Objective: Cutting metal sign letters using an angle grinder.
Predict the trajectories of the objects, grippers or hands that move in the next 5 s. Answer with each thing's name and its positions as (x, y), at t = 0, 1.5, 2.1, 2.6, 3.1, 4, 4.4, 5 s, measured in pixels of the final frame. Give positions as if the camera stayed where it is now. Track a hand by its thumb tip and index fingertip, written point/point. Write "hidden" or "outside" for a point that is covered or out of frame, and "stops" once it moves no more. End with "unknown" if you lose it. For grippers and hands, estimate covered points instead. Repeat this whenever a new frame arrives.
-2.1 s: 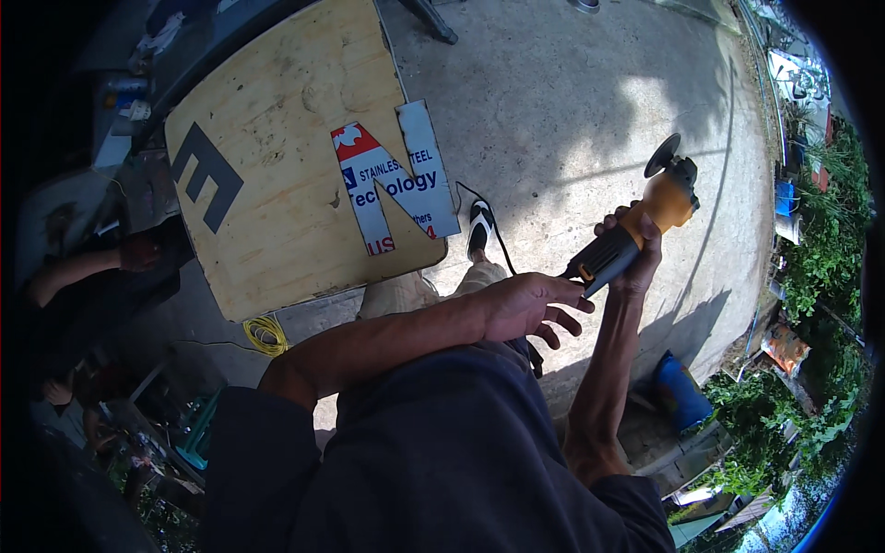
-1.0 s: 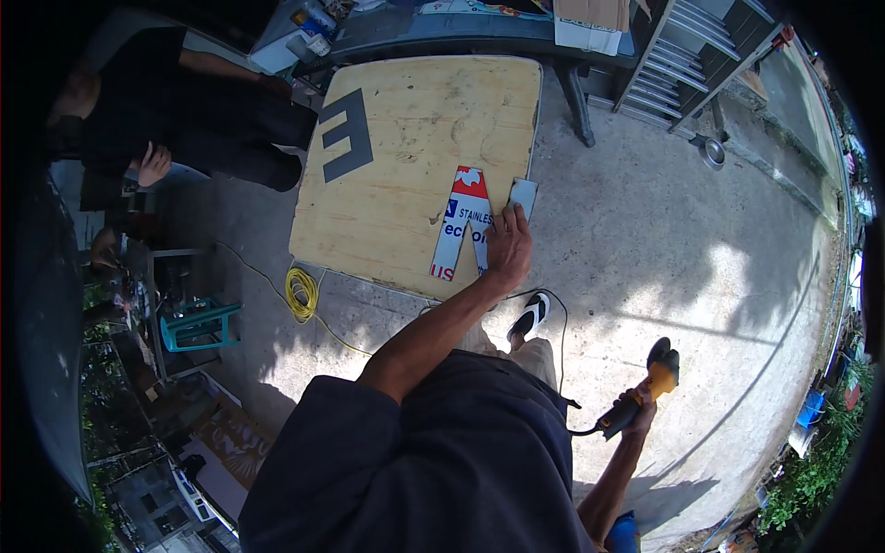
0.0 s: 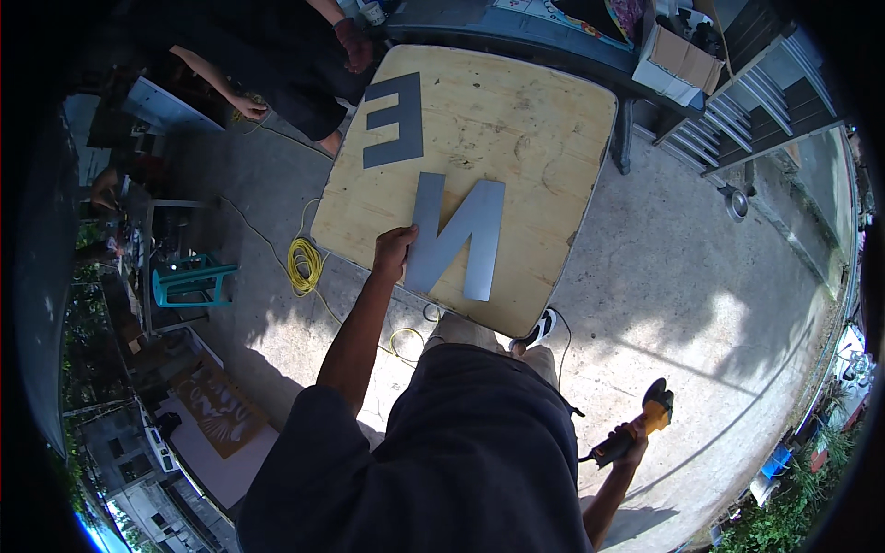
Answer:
orange and black angle grinder: (646, 422) (629, 422) (637, 392) (630, 408) (615, 413) (585, 436) (581, 439) (577, 445)
metal letter N: (455, 236) hidden hidden hidden hidden hidden (432, 4) (432, 4)
metal letter E: (397, 119) (402, 120) (406, 128) (406, 131) (429, 139) (456, 193) (462, 181) (527, 153)
left hand: (419, 228)/(421, 231) (425, 90)/(408, 83) (436, 129)/(411, 107) (427, 124)/(408, 105) (441, 155)/(449, 114) (475, 180)/(451, 158) (478, 175)/(465, 154) (517, 138)/(519, 133)
right hand: (639, 420)/(634, 421) (618, 421)/(610, 428) (629, 391)/(623, 397) (623, 404)/(617, 407) (606, 412)/(602, 414) (580, 431)/(571, 431) (578, 433)/(570, 432) (572, 439)/(568, 437)

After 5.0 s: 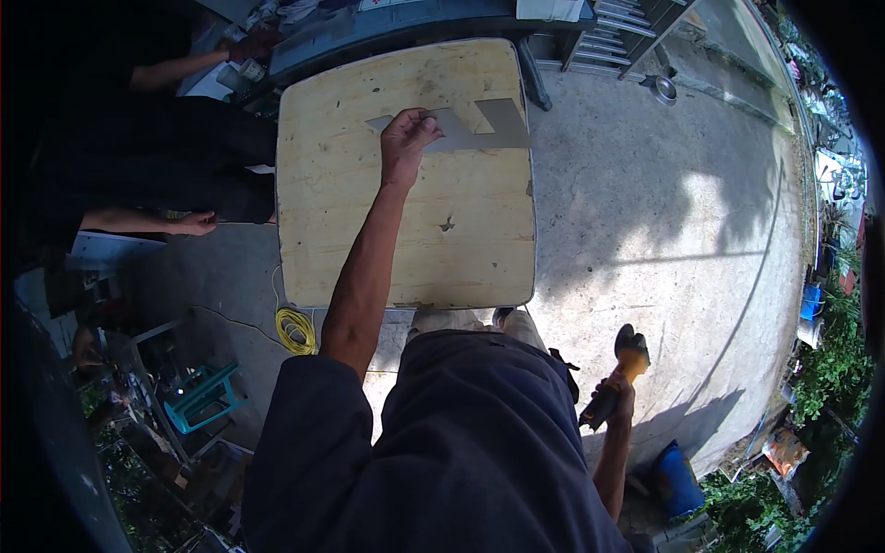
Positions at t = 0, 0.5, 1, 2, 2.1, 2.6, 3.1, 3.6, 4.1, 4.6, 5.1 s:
orange and black angle grinder: (624, 376) (619, 385) (627, 380) (615, 387) (615, 387) (630, 374) (651, 316) (661, 298) (669, 296) (679, 307) (677, 309)
metal letter E: (451, 131) (457, 202) (455, 200) (494, 205) (502, 207) (516, 209) stops
left hand: (436, 121)/(435, 116) (413, 253)/(405, 244) (410, 213)/(383, 192) (443, 198)/(448, 156) (453, 189)/(466, 150) (481, 176)/(510, 148) (591, 350)/(576, 334) (616, 365)/(601, 347) (596, 344)/(620, 317) (609, 367)/(619, 341) (600, 353)/(612, 325)
right hand: (617, 373)/(612, 373) (611, 382)/(606, 383) (618, 381)/(614, 381) (605, 388)/(602, 389) (606, 389)/(602, 390) (624, 380)/(619, 368) (646, 315)/(641, 301) (654, 305)/(649, 284) (665, 291)/(657, 282) (669, 304)/(664, 292) (663, 310)/(662, 296)

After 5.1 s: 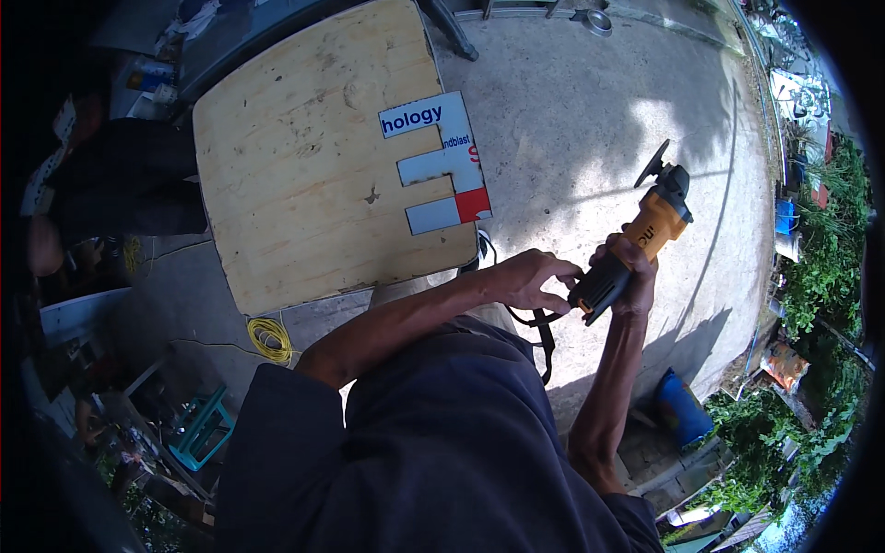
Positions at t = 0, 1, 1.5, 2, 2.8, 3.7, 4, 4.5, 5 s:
orange and black angle grinder: (642, 239) (528, 148) (523, 153) (526, 180) (536, 243) (559, 263) (546, 175) (529, 147) (537, 188)
left hand: (564, 301)/(572, 267) (455, 159)/(442, 125) unknown
right hand: (625, 243)/(623, 227) (511, 164)/(521, 158) (508, 171)/(518, 163) (512, 202)/(520, 192) (521, 263)/(528, 253) (543, 284)/(548, 273) (538, 191)/(535, 188) (524, 161)/(519, 161) (533, 205)/(527, 202)

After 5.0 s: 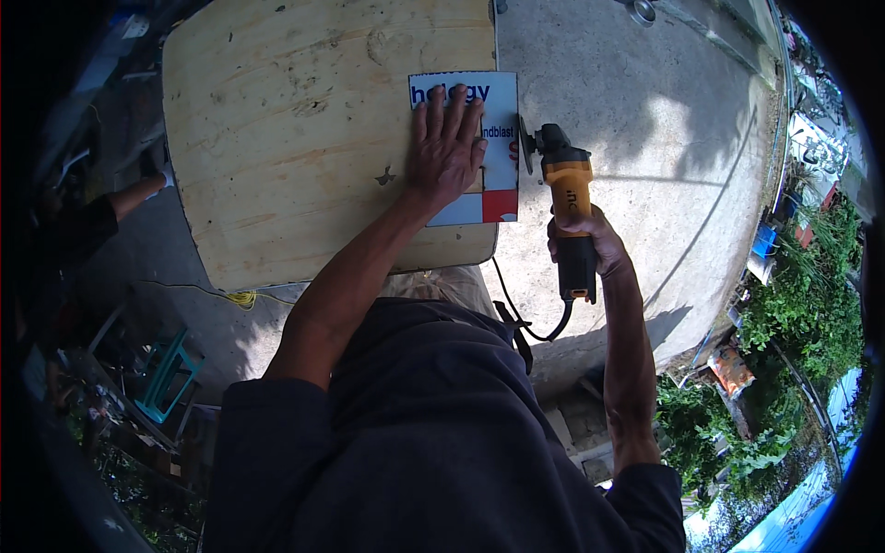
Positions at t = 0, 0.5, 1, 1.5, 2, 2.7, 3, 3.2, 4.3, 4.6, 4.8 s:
orange and black angle grinder: (571, 202) (563, 256) (557, 288) (583, 240) (572, 157) (564, 187) (556, 218) (555, 233) (567, 277) (582, 189) (578, 160)
right hand: (565, 222)/(554, 210) (556, 275)/(548, 259) (549, 310)/(546, 299) (562, 260)/(570, 240) (552, 173)/(560, 157) (542, 206)/(552, 186) (535, 238)/(545, 217) (533, 253)/(544, 232) (543, 294)/(557, 272) (558, 211)/(573, 189) (552, 182)/(568, 161)

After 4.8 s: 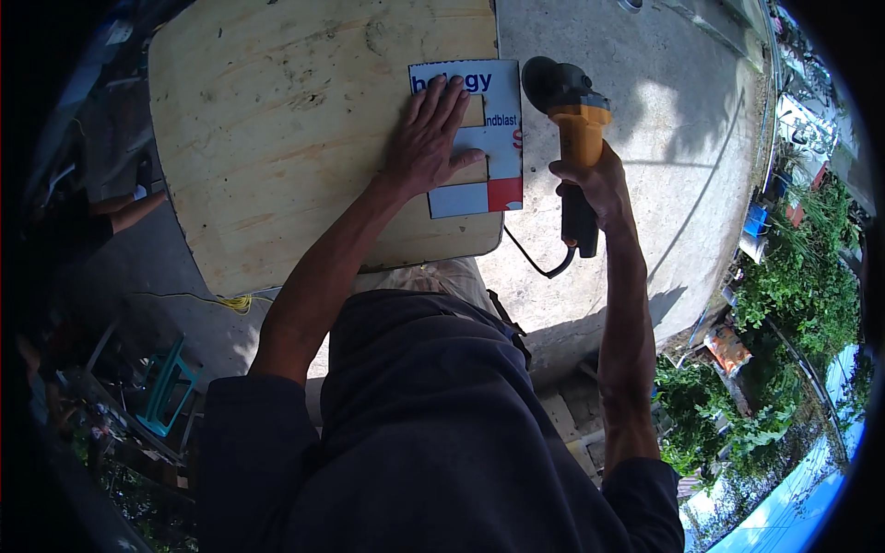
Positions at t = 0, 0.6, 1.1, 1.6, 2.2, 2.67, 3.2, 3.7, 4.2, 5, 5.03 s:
orange and black angle grinder: (581, 147) (572, 152) (566, 174) (561, 201) (554, 234) (551, 258) (549, 285) (575, 221) (576, 143) (572, 205) (572, 208)
right hand: (556, 169)/(570, 148) (550, 175)/(566, 153) (544, 196)/(557, 175) (538, 223)/(554, 203) (531, 254)/(547, 232) (527, 276)/(544, 257) (527, 303)/(546, 283) (559, 240)/(560, 227) (567, 153)/(561, 149) (563, 222)/(556, 211) (561, 229)/(555, 217)

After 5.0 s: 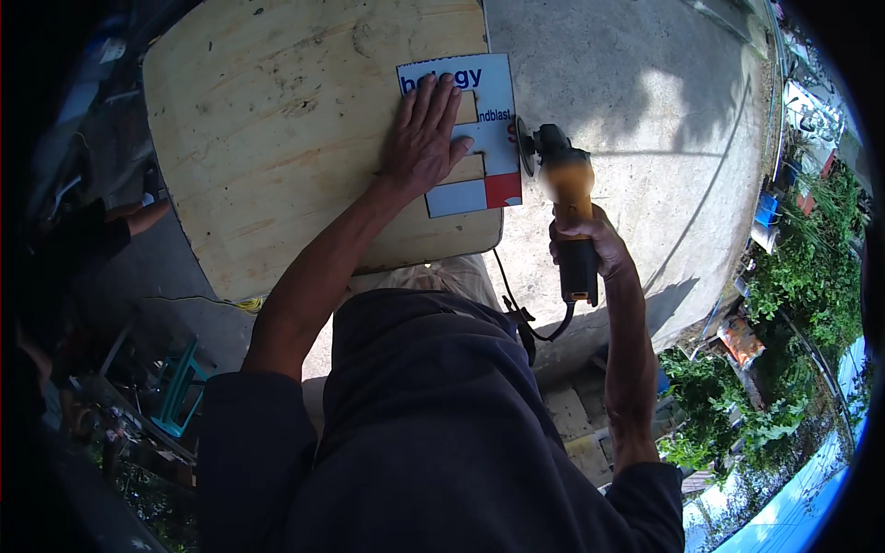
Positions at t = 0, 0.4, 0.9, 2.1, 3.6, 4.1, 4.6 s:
orange and black angle grinder: (574, 203) (567, 251) (562, 285) hidden (597, 303) (592, 275) (582, 184)
metal letter E: (466, 135) (466, 135) (466, 135) (461, 135) (447, 157) (447, 149) (441, 152)
right hand: (563, 225)/(558, 212) (558, 272)/(555, 256) (551, 304)/(552, 293) unknown

